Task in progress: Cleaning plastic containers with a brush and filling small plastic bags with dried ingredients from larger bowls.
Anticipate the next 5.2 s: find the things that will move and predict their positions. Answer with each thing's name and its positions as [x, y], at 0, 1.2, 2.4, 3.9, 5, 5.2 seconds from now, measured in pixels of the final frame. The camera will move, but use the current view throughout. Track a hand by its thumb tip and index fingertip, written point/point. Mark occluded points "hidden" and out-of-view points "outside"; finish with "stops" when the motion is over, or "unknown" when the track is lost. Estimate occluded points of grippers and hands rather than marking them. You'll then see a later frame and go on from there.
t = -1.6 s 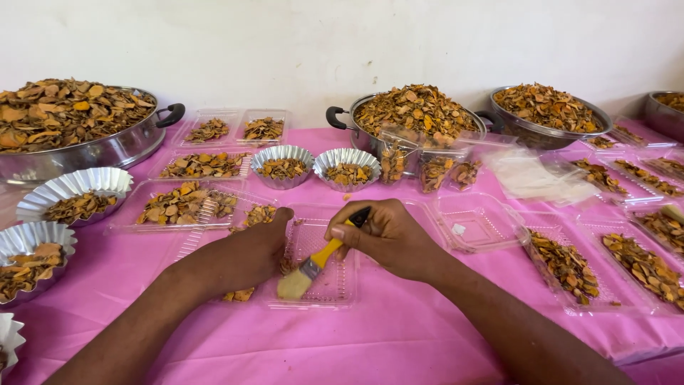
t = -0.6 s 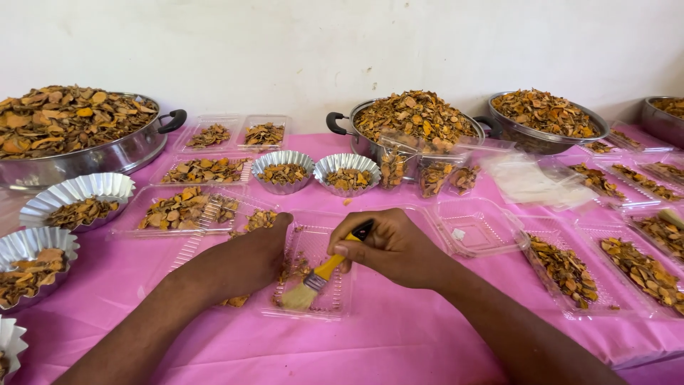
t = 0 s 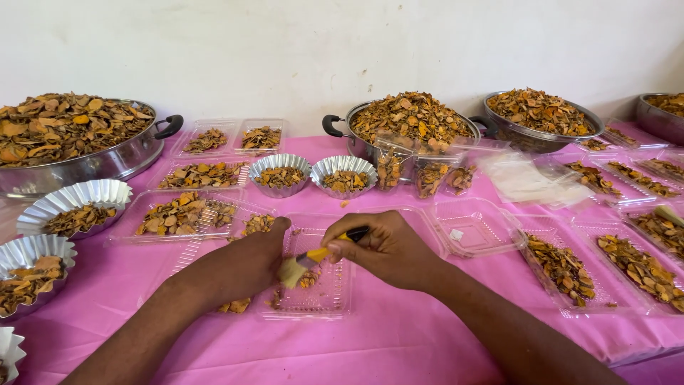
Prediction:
yellow-handled paintbrush: [315, 256] [315, 264] [322, 229] [327, 251] [316, 249] [322, 235]
left hand: [271, 272]/[291, 233] [292, 273]/[286, 236] [270, 273]/[287, 239] [292, 266]/[290, 250] [267, 267]/[289, 257] [278, 268]/[288, 257]
right hand: [334, 247]/[325, 243] [331, 242]/[323, 247] [327, 236]/[310, 231] [346, 251]/[332, 258] [333, 251]/[320, 255] [340, 236]/[326, 238]

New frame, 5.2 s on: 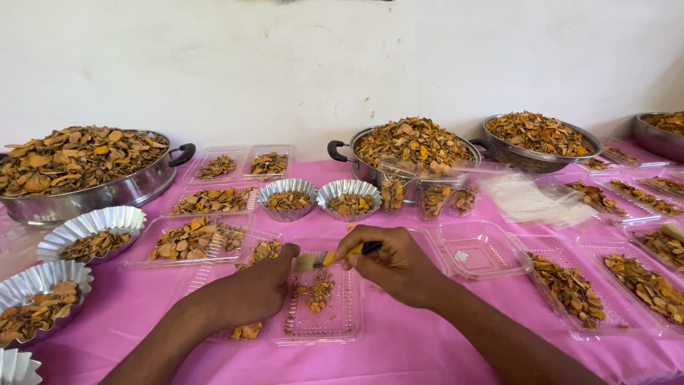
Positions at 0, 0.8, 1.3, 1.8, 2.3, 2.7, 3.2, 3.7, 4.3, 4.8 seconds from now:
yellow-handled paintbrush: [331, 257] [324, 287] [334, 274] [333, 246] [339, 246] [324, 252] [327, 255] [339, 251] [356, 246] [353, 249]
left hand: [288, 290]/[297, 279] [325, 288]/[292, 286] [298, 294]/[293, 288] [281, 293]/[296, 279] [280, 292]/[296, 249] [280, 292]/[298, 255] [284, 291]/[295, 279] [283, 294]/[295, 280] [316, 297]/[318, 294] [340, 321]/[341, 274]
right hand: [349, 257]/[335, 260] [344, 281]/[334, 285] [354, 270]/[342, 276] [352, 242]/[339, 242] [352, 237]/[342, 242] [331, 250]/[320, 257] [340, 246]/[331, 252] [354, 233]/[343, 245] [364, 233]/[357, 238] [356, 241]/[353, 259]

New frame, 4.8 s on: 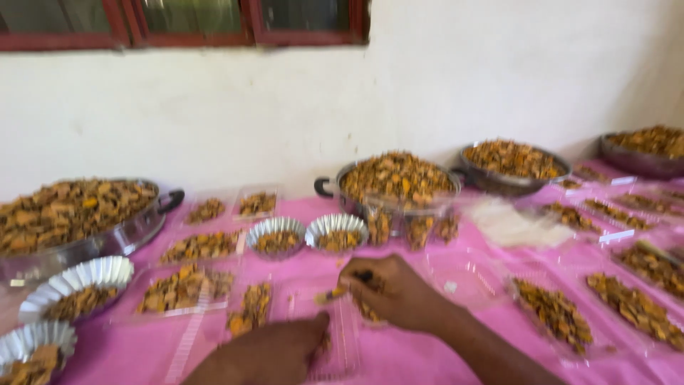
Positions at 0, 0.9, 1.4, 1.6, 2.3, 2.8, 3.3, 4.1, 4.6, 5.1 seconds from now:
yellow-handled paintbrush: [342, 289] [343, 303] [335, 284] [351, 262] [356, 271] [354, 276] [403, 219] [363, 274] [363, 278] [345, 281]
left hand: [333, 364]/[333, 314] [304, 319]/[308, 325] [288, 272]/[294, 268] [289, 271]/[291, 268] [307, 298]/[291, 304] [301, 300]/[296, 303] [390, 283]/[383, 278] [323, 344]/[323, 337] [321, 334]/[316, 335] [293, 273]/[297, 278]
right hand: [344, 281]/[343, 298] [340, 312]/[334, 306] [350, 281]/[335, 282] [370, 258]/[352, 257] [375, 254]/[358, 261] [361, 255]/[351, 270] [419, 195]/[403, 212] [358, 267]/[356, 274] [358, 269]/[352, 277] [357, 269]/[339, 274]

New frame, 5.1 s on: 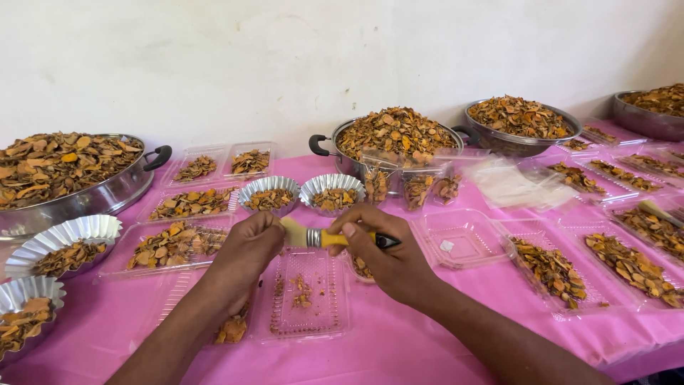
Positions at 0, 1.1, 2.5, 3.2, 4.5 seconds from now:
yellow-handled paintbrush: [332, 240] [346, 234] [382, 194] [338, 229] [342, 233]
left hand: [282, 233]/[286, 238] [299, 249]/[296, 247] [285, 230]/[284, 230] [287, 300]/[290, 302] [291, 283]/[294, 286]
right hand: [346, 228]/[327, 232] [358, 219]/[339, 228] [392, 187]/[382, 196] [343, 235]/[329, 232] [342, 229]/[332, 237]

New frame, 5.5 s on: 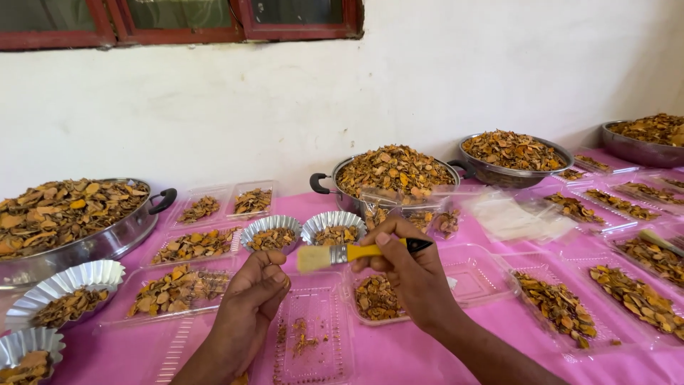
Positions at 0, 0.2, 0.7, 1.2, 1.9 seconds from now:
yellow-handled paintbrush: [359, 251] [348, 274] [370, 248] [404, 218] [332, 321]
left hand: [282, 278]/[281, 259] [284, 277]/[284, 261] [287, 275]/[290, 261] [377, 269]/[381, 277] [283, 318]/[284, 316]
right hand: [380, 235]/[367, 248] [365, 250]/[354, 268] [389, 229]/[377, 245] [416, 208]/[404, 215] [343, 335]/[324, 329]

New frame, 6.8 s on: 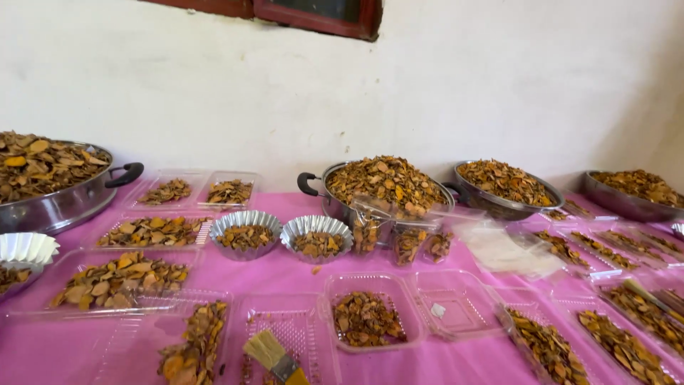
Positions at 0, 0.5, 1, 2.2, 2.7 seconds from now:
small clear plastic zip bag: hidden hidden hidden [488, 204] [316, 274]

